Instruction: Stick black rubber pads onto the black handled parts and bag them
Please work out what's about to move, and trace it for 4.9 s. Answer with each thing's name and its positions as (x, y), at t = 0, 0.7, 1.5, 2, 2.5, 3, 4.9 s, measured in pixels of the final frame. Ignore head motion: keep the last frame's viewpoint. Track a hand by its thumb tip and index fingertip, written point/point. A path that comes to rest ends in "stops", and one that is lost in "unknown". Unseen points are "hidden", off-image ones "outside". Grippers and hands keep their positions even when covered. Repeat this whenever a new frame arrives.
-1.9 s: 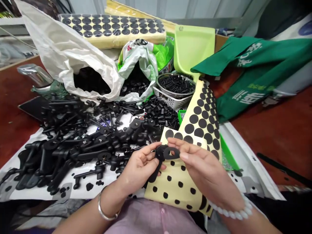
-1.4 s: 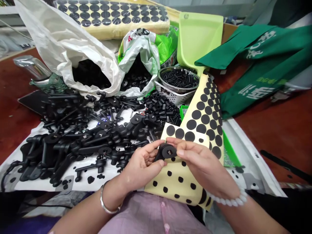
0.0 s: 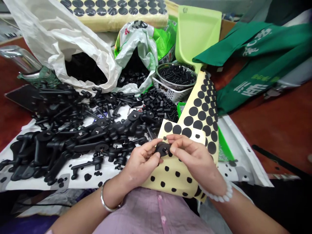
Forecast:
black plastic handled part: (157, 153) (155, 159) (154, 153) (153, 152) (153, 154) (153, 154) hidden
left hand: (163, 154)/(163, 140) (156, 145)/(160, 140) (161, 160)/(161, 140) (161, 159)/(162, 140) (160, 160)/(163, 140) (163, 159)/(165, 140) (116, 149)/(116, 135)
right hand: (171, 148)/(173, 153) (170, 144)/(170, 149) (171, 145)/(174, 152) (172, 147)/(175, 153) (169, 148)/(173, 154) (169, 148)/(171, 154) (193, 135)/(189, 135)

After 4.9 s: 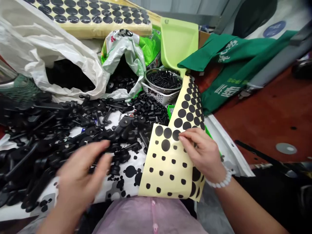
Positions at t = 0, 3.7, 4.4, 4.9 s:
black plastic handled part: hidden (105, 140) (148, 157) (146, 159)
round black rubber pad: (166, 145) (166, 141) (158, 154) (157, 154)
left hand: (108, 159)/(107, 144) (103, 142)/(112, 131) (156, 162)/(155, 145) (154, 165)/(155, 144)
right hand: (183, 137)/(179, 137) (171, 139)/(167, 134) (165, 148)/(164, 151) (165, 149)/(167, 154)

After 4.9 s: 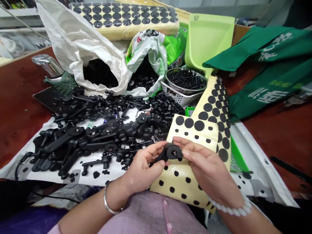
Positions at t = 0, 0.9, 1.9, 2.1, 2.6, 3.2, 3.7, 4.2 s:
black plastic handled part: (161, 156) (159, 154) (160, 156) (160, 156) (159, 157) (161, 154) (162, 153) (158, 150)
round black rubber pad: (174, 153) (171, 151) (173, 151) (172, 151) (171, 152) (168, 150) (168, 151) (164, 148)
small black rubber dot: hidden hidden (193, 140) (191, 140) (188, 142) (183, 143) (182, 144) hidden
left hand: (169, 163)/(171, 143) (168, 155)/(168, 143) (167, 163)/(164, 138) (168, 163)/(164, 138) (167, 162)/(168, 142) (164, 151)/(166, 144) (167, 150)/(166, 145) (164, 149)/(162, 142)
right hand: (182, 149)/(184, 155) (178, 148)/(180, 155) (195, 139)/(182, 152) (194, 140)/(182, 153) (191, 140)/(179, 151) (186, 142)/(176, 150) (186, 143)/(176, 150) (179, 183)/(186, 135)

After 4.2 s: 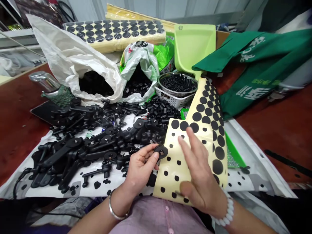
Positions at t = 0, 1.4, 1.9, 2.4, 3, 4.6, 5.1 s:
black plastic handled part: (155, 155) (159, 164) (63, 151) (67, 151) (71, 150) stops
round black rubber pad: (161, 152) (165, 163) (133, 154) (106, 146) (81, 139) stops
left hand: (161, 152)/(159, 146) (161, 160)/(166, 156) (76, 144)/(74, 139) unknown

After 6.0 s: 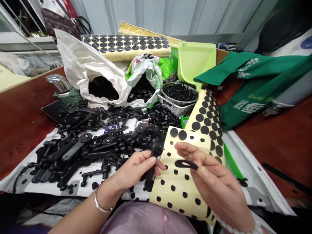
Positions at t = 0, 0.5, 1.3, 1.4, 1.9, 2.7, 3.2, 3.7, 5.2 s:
round black rubber pad: (186, 165) (174, 159) (163, 158) stops
left hand: (158, 157)/(163, 166) (156, 159)/(149, 153) (160, 168)/(160, 148) (161, 168)/(161, 148) (164, 170)/(164, 149) (164, 164)/(165, 150) (163, 162)/(162, 151) (161, 162)/(161, 150) (162, 169)/(162, 151)
right hand: (200, 163)/(194, 168) (183, 154)/(175, 147) (172, 153)/(165, 148) (171, 153)/(164, 149) (171, 155)/(165, 153) (169, 156)/(170, 166) (167, 155)/(169, 164) (170, 156)/(170, 163) (173, 156)/(171, 160)

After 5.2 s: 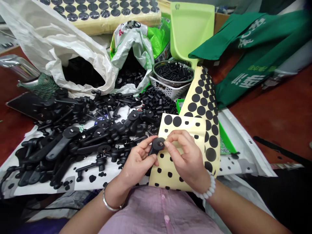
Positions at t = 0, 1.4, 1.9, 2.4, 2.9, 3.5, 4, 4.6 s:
round black rubber pad: (158, 144) (164, 149) (164, 147) (163, 147) (162, 147) (160, 146) stops
right hand: (170, 141)/(168, 145) (171, 146)/(168, 148) (170, 141)/(163, 136) (170, 140)/(162, 135) (169, 141)/(162, 138) (167, 143)/(161, 138) (166, 142)/(168, 150) (162, 145)/(169, 138)

